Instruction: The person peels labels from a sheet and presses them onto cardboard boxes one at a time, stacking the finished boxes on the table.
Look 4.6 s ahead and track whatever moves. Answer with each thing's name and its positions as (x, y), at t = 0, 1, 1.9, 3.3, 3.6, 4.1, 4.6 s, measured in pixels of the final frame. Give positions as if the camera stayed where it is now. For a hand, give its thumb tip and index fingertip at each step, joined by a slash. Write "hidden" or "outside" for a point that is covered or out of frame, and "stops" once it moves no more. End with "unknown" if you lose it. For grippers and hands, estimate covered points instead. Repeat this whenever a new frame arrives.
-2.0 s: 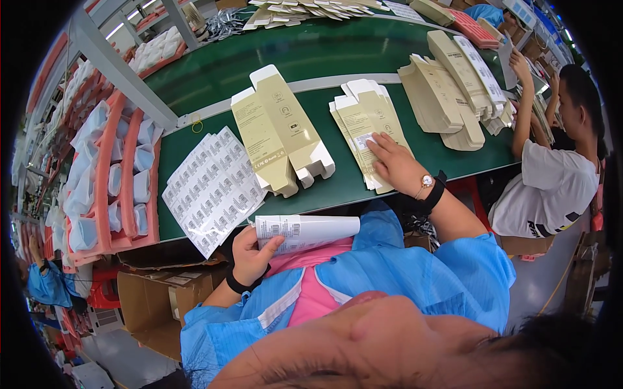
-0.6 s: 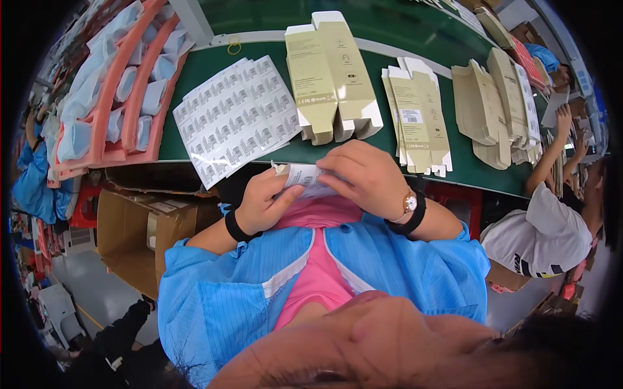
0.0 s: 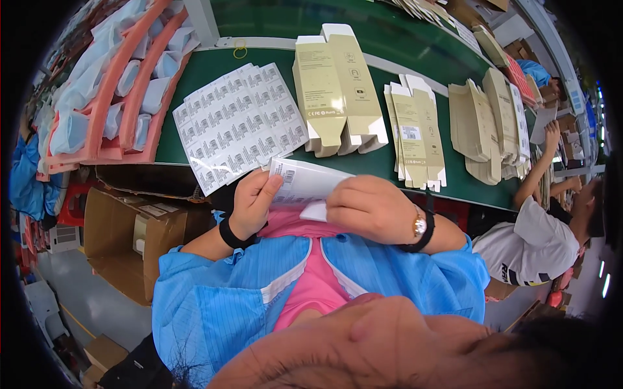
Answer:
folded white barcode label sheet: (308, 184) (305, 190) (317, 196) (327, 206) (307, 195) (309, 192) (302, 190)
flat beige cardboard box: (338, 88) (338, 88) (442, 83) (421, 133) (421, 133) hidden hidden
small white barcode label: (314, 211) (317, 82) (434, 96) (416, 136) (416, 136) hidden hidden
small white barcode label: (285, 176) (271, 180) (288, 183) (321, 195) (311, 191) (329, 87) (320, 81)
left hand: (279, 181)/(289, 179) (267, 188)/(275, 189) (279, 190)/(286, 191) (314, 204)/(322, 190) (301, 193)/(307, 190) (281, 183)/(286, 181) (275, 183)/(279, 183)
right hand: (341, 215)/(337, 209) (332, 75)/(337, 77) (443, 100)/(450, 95) (337, 195)/(333, 184) (329, 206)/(323, 201) (360, 88)/(363, 82) (336, 71)/(337, 74)

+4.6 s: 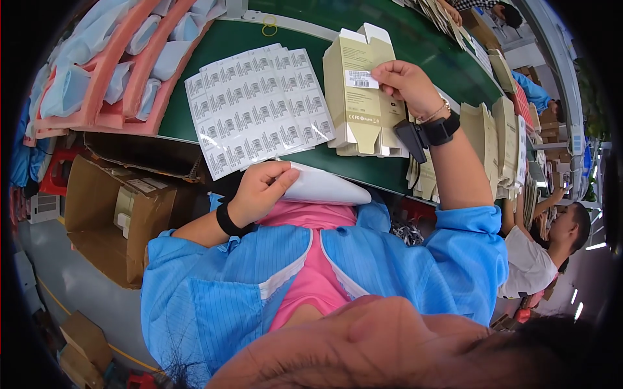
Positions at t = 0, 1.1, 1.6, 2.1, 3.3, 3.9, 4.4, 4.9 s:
folded white barcode label sheet: (321, 186) (324, 191) (339, 197) (348, 196) (349, 206) (339, 199) (340, 188) (330, 179)
flat beige cardboard box: (372, 89) (442, 89) (434, 143) (442, 148) stops
small white barcode label: (362, 80) (446, 86) (431, 145) (438, 149) stops
left hand: (295, 175)/(296, 175) (297, 181)/(302, 182) (314, 185)/(311, 189) (323, 184)/(324, 186) (311, 193)/(313, 183) (313, 198)/(316, 185) (322, 192)/(326, 173) (308, 180)/(312, 160)
right hand: (374, 72)/(373, 75) (446, 86)/(449, 82) (426, 153)/(431, 142) (422, 167)/(434, 143) (382, 216)/(394, 180) (381, 202)/(388, 177) (393, 195)/(396, 190) (441, 194)/(448, 187)

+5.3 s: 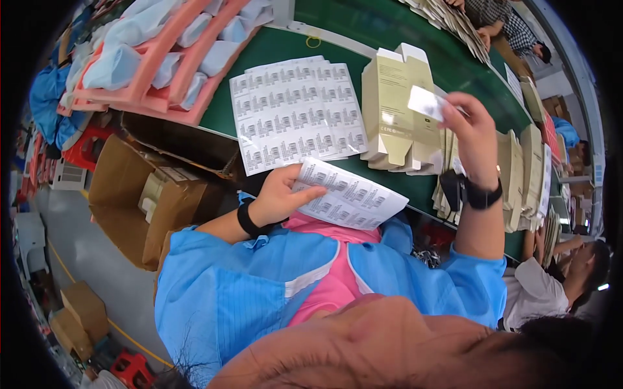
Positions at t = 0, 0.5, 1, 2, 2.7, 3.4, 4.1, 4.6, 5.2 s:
folded white barcode label sheet: (349, 194) (345, 196) (349, 201) (368, 206) (349, 198) (346, 196) (345, 196) (338, 197) (350, 205)
flat beige cardboard box: hidden hidden hidden (404, 111) (404, 111) (404, 111) (404, 111) (444, 106) (460, 170)
small white barcode label: (426, 103) (401, 100) (398, 103) (458, 168) (458, 168) hidden hidden hidden hidden
small white barcode label: hidden hidden hidden hidden (375, 195) (413, 100) (394, 104) (436, 99) (449, 167)
left hand: (321, 194)/(328, 178) (317, 193)/(323, 176) (322, 196)/(327, 179) (343, 200)/(347, 183) (330, 196)/(335, 180) (319, 188)/(325, 172) (319, 189)/(324, 173) (311, 188)/(313, 172) (328, 193)/(329, 177)
right hand: (445, 109)/(444, 101) (414, 95)/(412, 93) (407, 101)/(409, 101) (450, 187)/(458, 167) (393, 199)/(394, 187) (432, 99)/(431, 97) (404, 101)/(406, 102) (447, 101)/(455, 99) (455, 177)/(461, 170)

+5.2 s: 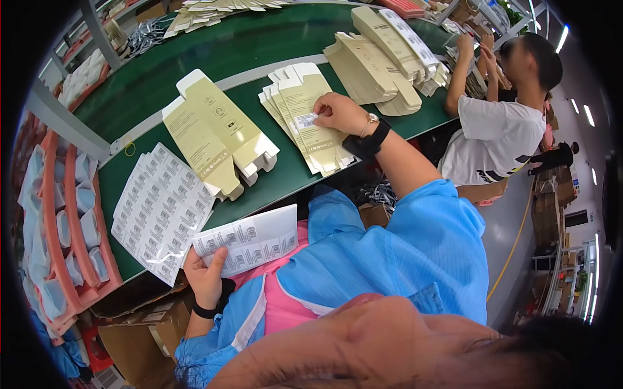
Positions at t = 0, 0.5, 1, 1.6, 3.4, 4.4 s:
folded white barcode label sheet: (248, 241) (259, 237) (239, 242) (226, 241) hidden (250, 242)
flat beige cardboard box: (216, 131) (216, 131) (216, 131) (216, 131) (244, 76) (289, 127)
small white barcode label: hidden (259, 227) (242, 227) (225, 229) (254, 83) (287, 134)
right hand: (318, 124)/(318, 112) (302, 131)/(294, 113) (251, 218)/(241, 213) (257, 228)/(243, 225) (256, 79)/(256, 72) (251, 222)/(234, 215)

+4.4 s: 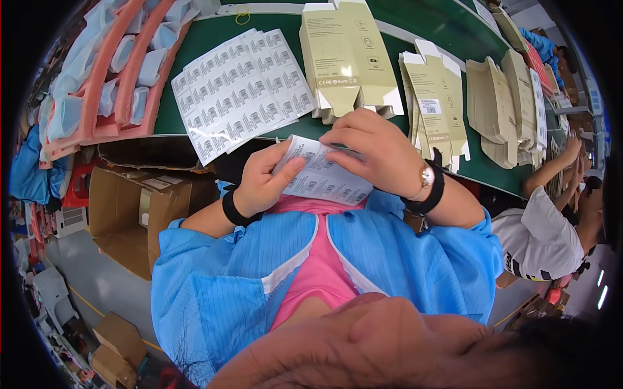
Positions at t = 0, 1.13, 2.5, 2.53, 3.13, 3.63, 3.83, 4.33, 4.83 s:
folded white barcode label sheet: (324, 172) (307, 161) (331, 170) (332, 171) (319, 176) (329, 165) (323, 165) stops
flat beige cardboard box: (348, 56) (348, 56) (434, 100) (435, 100) (433, 99) hidden hidden hidden hidden
flat beige cardboard box: hidden hidden (347, 57) (347, 57) (347, 57) (347, 57) (347, 57) (347, 57) (399, 34)
small white barcode label: (325, 159) (334, 45) (425, 101) (426, 100) (425, 100) hidden hidden hidden hidden
small white barcode label: (305, 156) (272, 151) (299, 158) (300, 159) (309, 147) (338, 42) (334, 47) (334, 52) (401, 31)
left hand: (299, 161)/(309, 146) (264, 149)/(277, 144) (289, 155)/(300, 156) (290, 155)/(301, 155) (305, 160)/(317, 154) (279, 146)/(293, 142) (275, 148)/(289, 143) stops
right hand: (340, 155)/(332, 138) (352, 38)/(350, 38) (430, 107)/(436, 90) (430, 106)/(437, 86) (329, 162)/(318, 151) (357, 47)/(360, 41) (350, 35)/(351, 36) (343, 45)/(349, 45) (404, 31)/(407, 28)

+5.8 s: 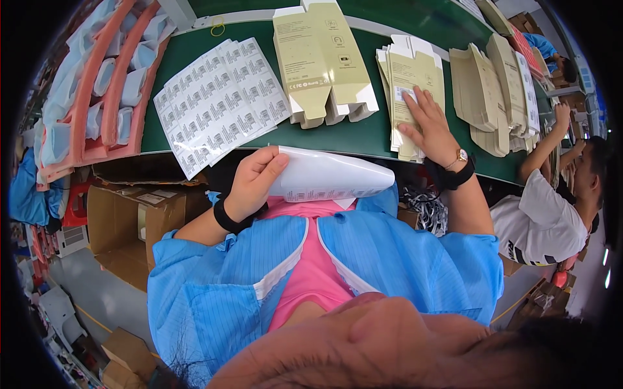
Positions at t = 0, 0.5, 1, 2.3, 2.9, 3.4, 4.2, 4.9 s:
folded white barcode label sheet: (331, 175) (335, 173) (319, 169) (281, 173) (276, 176) (279, 178) (276, 168) (277, 167)
small white barcode label: hidden hidden hidden (333, 169) (330, 185) (330, 179) (356, 84) (311, 53)
left hand: (285, 159)/(295, 157) (278, 150)/(290, 153) (249, 147)/(271, 142) (242, 159)/(250, 150) (242, 162)/(250, 153) (248, 162)/(256, 154) (238, 166)/(244, 154) (244, 172)/(251, 161)
right hand: (404, 125)/(408, 93) (411, 126)/(413, 91) (370, 181)/(374, 139) (349, 157)/(333, 147) (333, 172)/(318, 162) (341, 170)/(328, 165) (376, 79)/(377, 69) (319, 44)/(322, 42)

